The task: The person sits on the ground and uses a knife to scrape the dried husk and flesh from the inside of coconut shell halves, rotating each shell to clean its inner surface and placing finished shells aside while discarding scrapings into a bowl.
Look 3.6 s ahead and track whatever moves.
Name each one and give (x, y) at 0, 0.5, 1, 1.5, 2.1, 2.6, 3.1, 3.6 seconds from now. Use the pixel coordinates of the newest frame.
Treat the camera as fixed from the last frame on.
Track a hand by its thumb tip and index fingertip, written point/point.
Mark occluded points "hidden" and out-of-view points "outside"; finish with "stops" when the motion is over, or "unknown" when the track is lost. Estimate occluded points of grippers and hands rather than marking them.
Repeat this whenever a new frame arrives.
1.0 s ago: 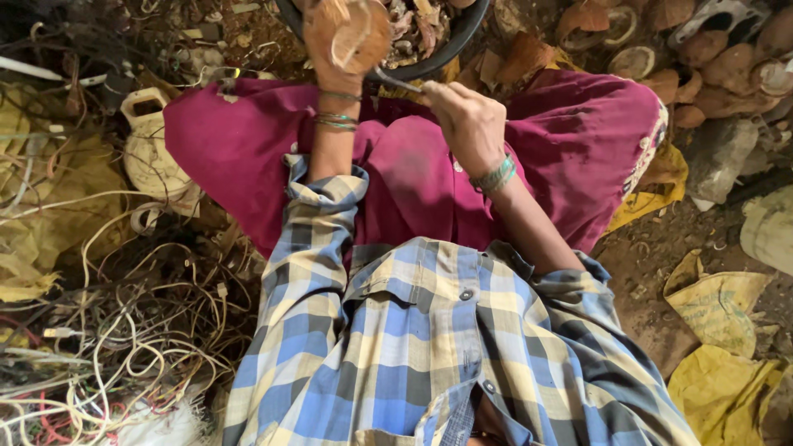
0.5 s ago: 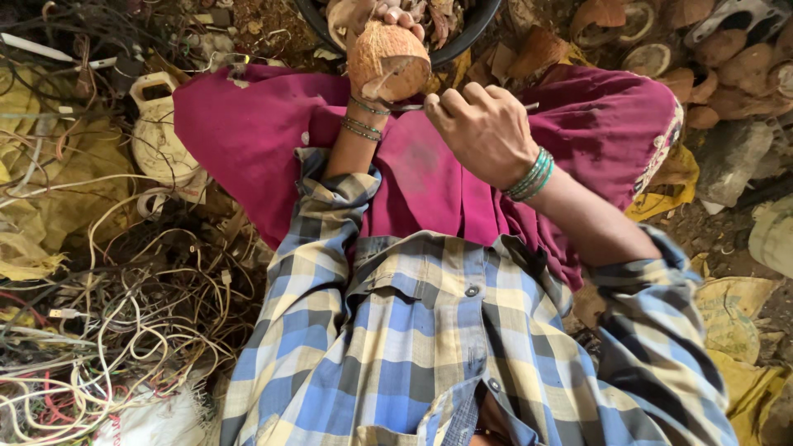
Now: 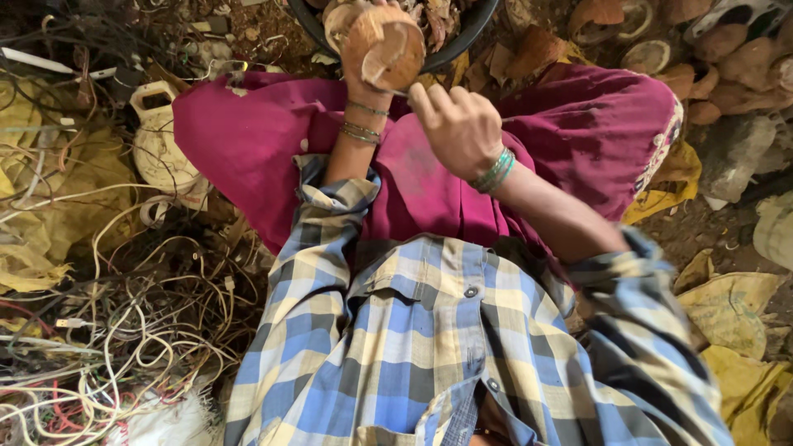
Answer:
brown coconut shell half: (384, 48) (374, 17) (396, 48) (401, 65) (388, 43) (404, 62) (391, 54) (402, 58)
thin metal knife: (408, 95) (400, 68) (432, 83) (426, 94) (428, 72) (440, 97) (420, 98) (440, 87)
left hand: (342, 18)/outside outside outside/(391, 2) (369, 18)/(405, 16) (353, 6)/(385, 0) (381, 20)/(396, 17) (364, 2)/(376, 3) (369, 11)/(399, 8)
right hand: (417, 101)/(419, 88) (408, 76)/(408, 67) (448, 93)/(440, 72) (446, 92)/(458, 88) (442, 77)/(449, 70) (442, 103)/(458, 92) (425, 102)/(434, 101) (440, 86)/(452, 87)

